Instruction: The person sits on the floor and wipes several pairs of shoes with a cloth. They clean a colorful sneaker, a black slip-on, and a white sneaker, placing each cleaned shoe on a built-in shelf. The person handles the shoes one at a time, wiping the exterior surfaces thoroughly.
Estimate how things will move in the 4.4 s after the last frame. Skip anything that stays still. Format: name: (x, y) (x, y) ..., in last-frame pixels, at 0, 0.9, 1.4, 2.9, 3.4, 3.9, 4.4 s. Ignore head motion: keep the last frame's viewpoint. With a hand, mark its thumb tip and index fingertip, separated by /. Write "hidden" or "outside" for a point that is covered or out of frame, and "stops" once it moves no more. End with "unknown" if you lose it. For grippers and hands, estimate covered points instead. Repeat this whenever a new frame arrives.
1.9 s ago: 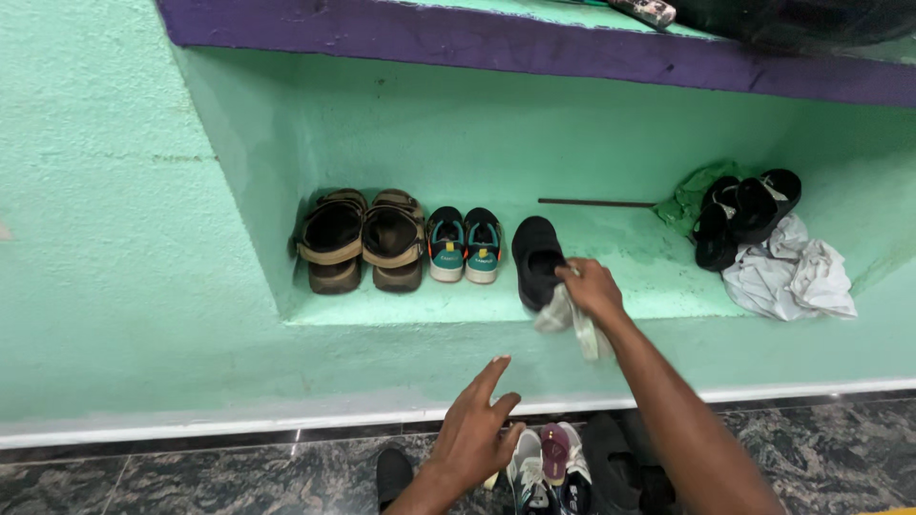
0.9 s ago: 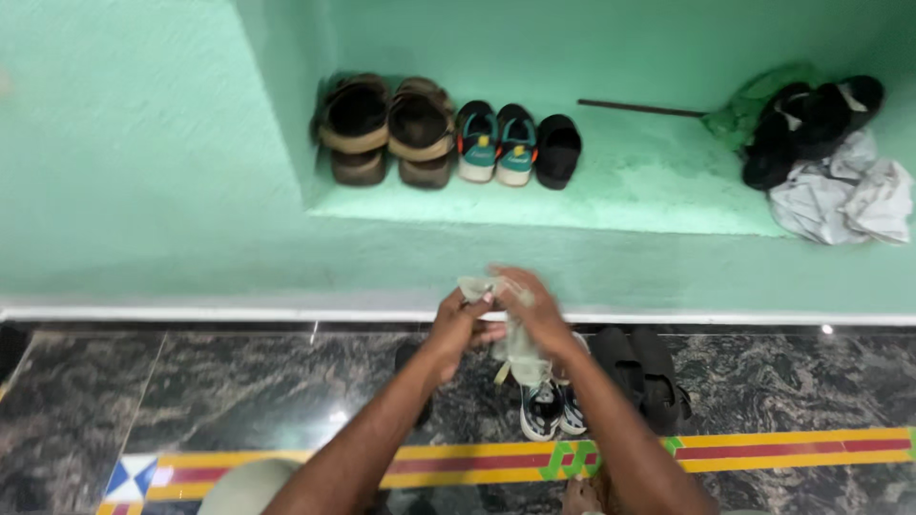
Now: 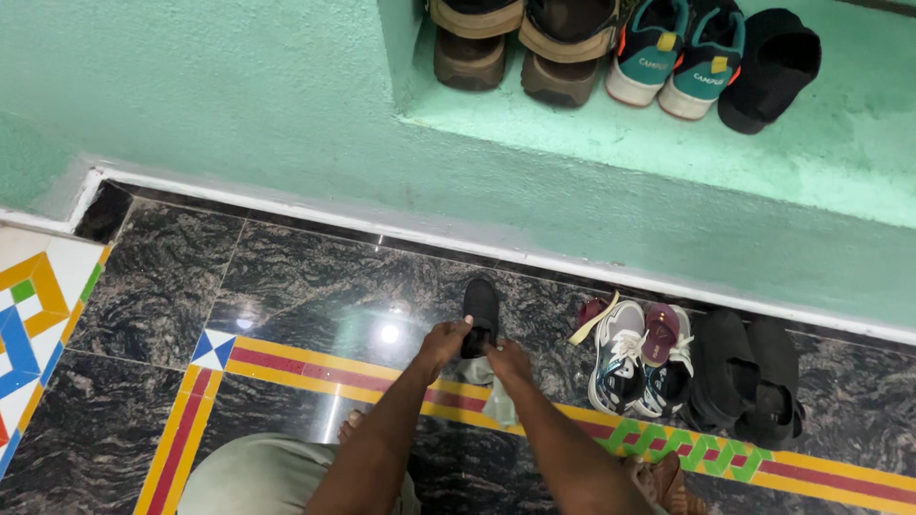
black slip-on shoe: (479, 318) (478, 306) (620, 399) (596, 364) (604, 391) (626, 401) (619, 401)
pale green wiping cloth: (492, 389) (573, 358) (642, 323) (515, 268) (607, 399) (637, 367) (708, 346)
left hand: (472, 315)/(472, 332) (439, 269)/(485, 286) (539, 285)/(607, 317) (520, 285)/(572, 290) (529, 305)/(591, 338) (546, 310)/(591, 326) (602, 373)/(566, 308)
right hand: (479, 341)/(498, 341) (622, 297)/(589, 296) (697, 307)/(675, 271) (673, 405)/(697, 436) (654, 351)/(653, 333) (660, 317)/(658, 309) (747, 346)/(771, 326)

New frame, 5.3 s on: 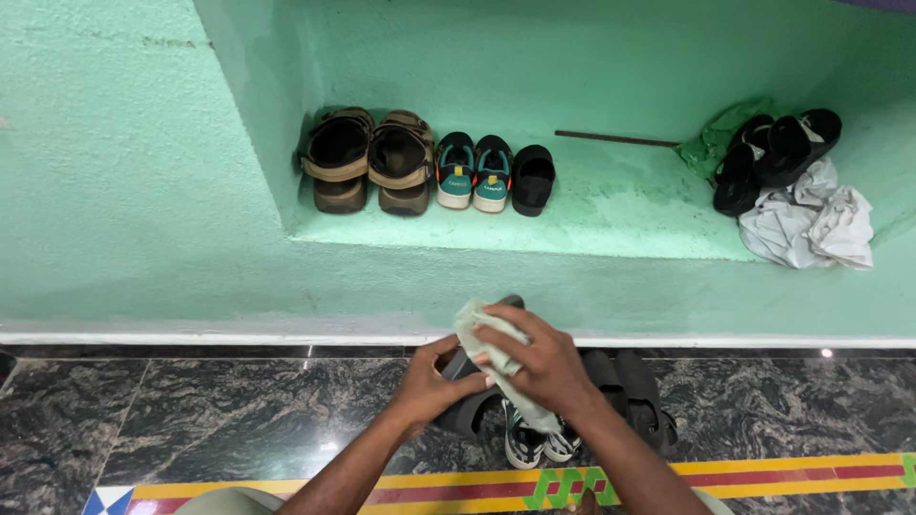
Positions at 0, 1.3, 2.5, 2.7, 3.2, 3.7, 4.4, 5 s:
black slip-on shoe: (475, 372) (466, 342) (475, 334) (473, 340) (474, 353) (469, 353) (441, 353) (436, 327)
pale green wiping cloth: (498, 358) (568, 374) (546, 393) (543, 393) (549, 396) (520, 326) (491, 352) (508, 373)
left hand: (493, 384)/(477, 338) (432, 319)/(470, 334) (435, 355)/(427, 337) (439, 336)/(455, 351) (443, 352)/(477, 377) (458, 352)/(484, 371) (453, 343)/(466, 364) (437, 332)/(429, 350)
right hand: (483, 360)/(480, 336) (538, 338)/(546, 319) (506, 370)/(520, 300) (506, 376)/(516, 305) (504, 383)/(497, 308) (513, 332)/(536, 299) (490, 340)/(485, 308) (504, 337)/(502, 321)

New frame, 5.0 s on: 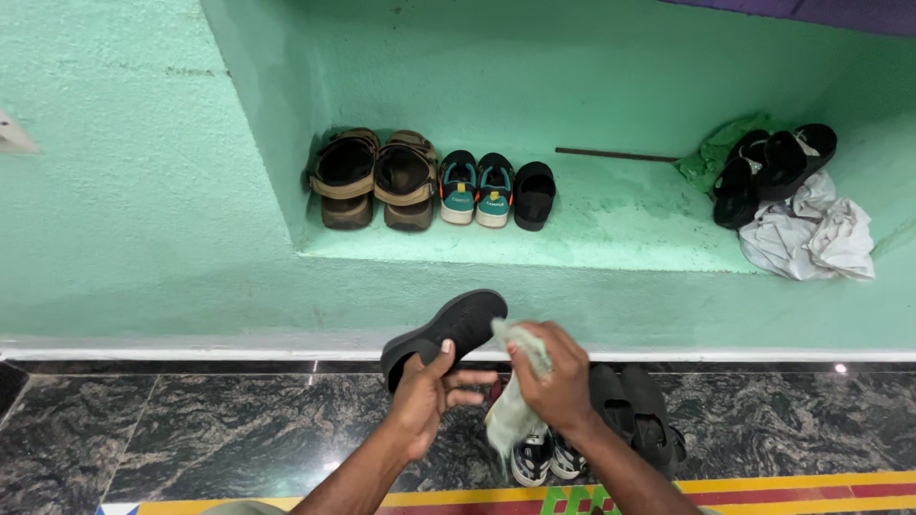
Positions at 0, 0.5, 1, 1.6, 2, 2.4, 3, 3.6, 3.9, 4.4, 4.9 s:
black slip-on shoe: (445, 338) (439, 330) (436, 333) (452, 330) (454, 314) (453, 319) (441, 339) (431, 340) (438, 344) (449, 329) (441, 333)
pale green wiping cloth: (515, 383) (515, 329) (502, 336) (498, 337) (509, 383) (487, 347) (500, 327) (494, 328) (478, 349) (441, 373) (535, 329)
left hand: (445, 343)/(438, 360) (460, 343)/(469, 359) (459, 346)/(466, 359) (463, 345)/(482, 346) (433, 321)/(473, 314) (427, 325)/(466, 316) (493, 390)/(467, 385) (480, 398)/(462, 372) (472, 404)/(471, 352) (478, 393)/(483, 371) (491, 412)/(465, 348)
right hand: (511, 348)/(509, 332) (515, 302)/(519, 279) (510, 324)/(498, 293) (502, 333)/(495, 302) (517, 349)/(499, 324) (493, 353)/(480, 307) (504, 342)/(497, 299) (500, 350)/(494, 305) (487, 374)/(469, 324) (479, 407)/(436, 378) (545, 327)/(517, 283)

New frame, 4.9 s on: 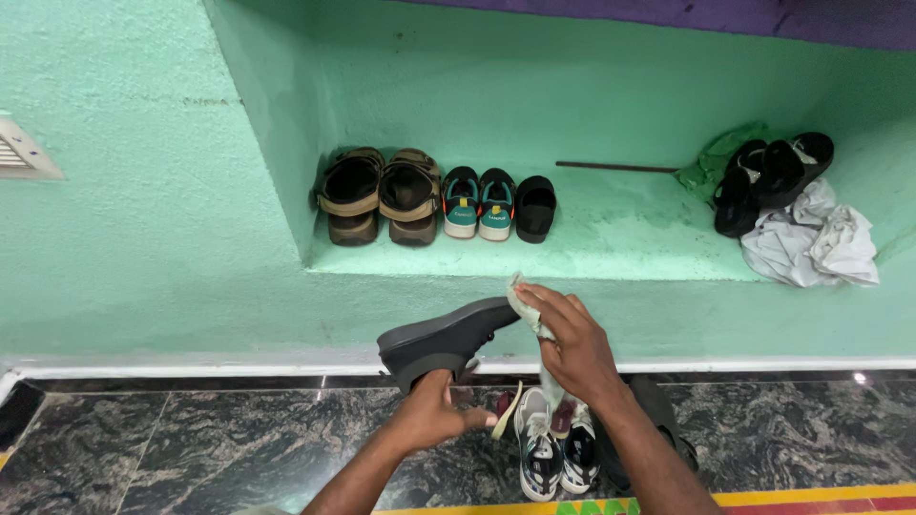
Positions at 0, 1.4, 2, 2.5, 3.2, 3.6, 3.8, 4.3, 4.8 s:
black slip-on shoe: (447, 340) (499, 345) (442, 333) (457, 343) (451, 346) (423, 312) (437, 314) (429, 316) (468, 317)
pale green wiping cloth: (538, 336) (546, 369) (470, 368) (527, 351) (490, 361) (444, 417) (487, 378) (459, 389) (507, 381)
left hand: (496, 418)/(471, 356) (480, 376)/(485, 336) (413, 348)/(444, 347) (426, 349)/(459, 347) (425, 353)/(452, 358) (407, 335)/(439, 308) (408, 323)/(446, 312) (404, 326)/(436, 321) (442, 325)/(409, 302)
right hand: (549, 334)/(520, 291) (553, 302)/(554, 290) (476, 375)/(467, 326) (538, 331)/(535, 295) (516, 367)/(499, 312) (472, 427)/(435, 392) (476, 372)/(488, 329) (469, 406)/(447, 346) (485, 351)/(512, 301)

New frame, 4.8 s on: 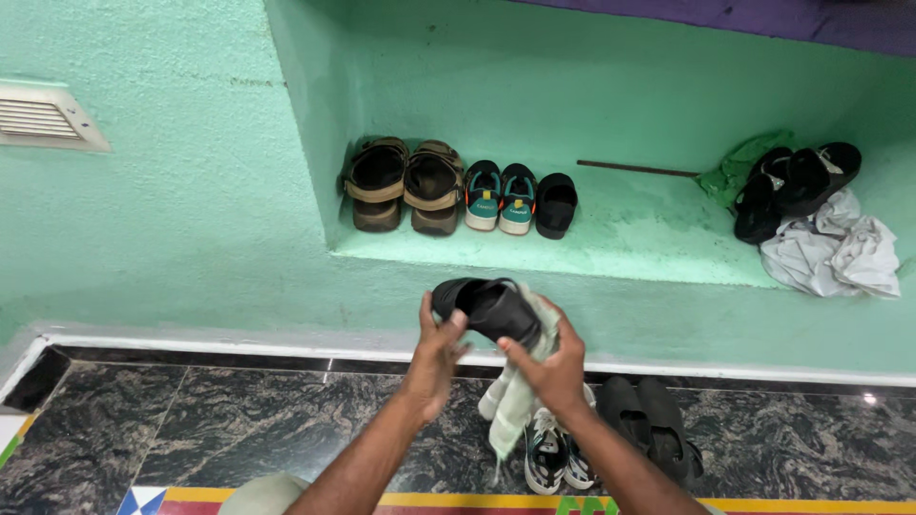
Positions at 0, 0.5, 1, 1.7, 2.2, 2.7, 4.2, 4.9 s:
black slip-on shoe: (485, 310) (477, 336) (467, 328) (485, 352) (484, 352) (482, 355) (453, 343) (468, 346)
pale green wiping cloth: (521, 375) (526, 392) (536, 365) (561, 349) (552, 342) (545, 349) (495, 357) (515, 340)
left hand: (461, 317)/(427, 294) (483, 382)/(466, 307) (484, 368)/(462, 322) (487, 380)/(469, 333) (483, 380)/(468, 336) (474, 372)/(466, 335) (481, 373)/(452, 333) (478, 334)/(473, 323)
right hand: (501, 344)/(530, 298) (498, 360)/(516, 309) (518, 350)/(521, 324) (555, 335)/(552, 308) (537, 336)/(532, 310) (559, 346)/(523, 310) (513, 387)/(497, 330) (536, 347)/(521, 286)

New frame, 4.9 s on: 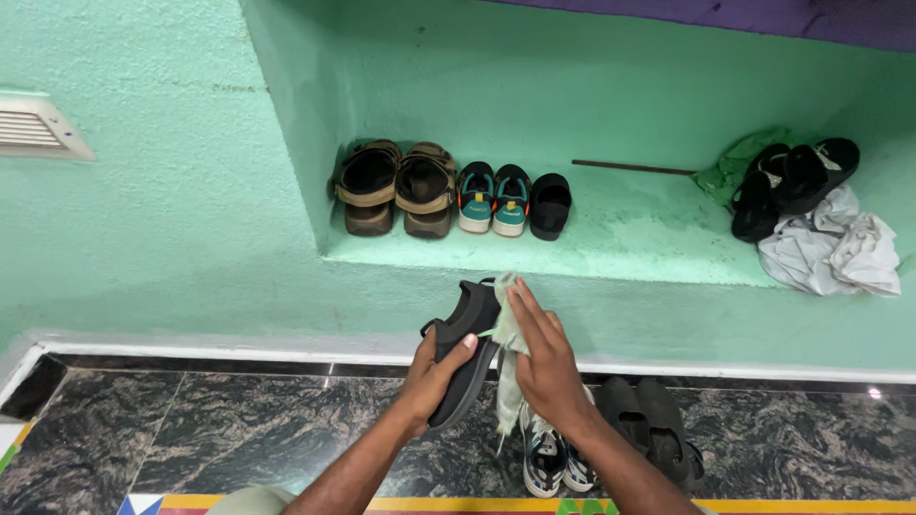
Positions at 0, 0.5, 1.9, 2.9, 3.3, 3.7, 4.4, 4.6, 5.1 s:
black slip-on shoe: (462, 351) (440, 329) (424, 337) (425, 332) (450, 331) (474, 322) (460, 347) (471, 349) (461, 335)
pale green wiping cloth: (508, 343) (464, 388) (439, 427) (527, 477) (522, 434) (562, 407) (501, 330) (507, 324) (482, 331)
left hand: (471, 338)/(468, 327) (431, 310)/(443, 307) (429, 316)/(426, 328) (410, 297)/(418, 307) (424, 306)/(435, 309) (438, 338)/(425, 322) (441, 336)/(472, 347) (448, 336)/(484, 358) (443, 336)/(471, 350)
right hand: (530, 350)/(512, 289) (487, 405)/(450, 350) (450, 455)/(419, 443) (485, 456)/(463, 457) (474, 382)/(475, 360) (512, 355)/(508, 334) (506, 353)/(506, 312) (520, 335)/(497, 313) (514, 350)/(483, 333)

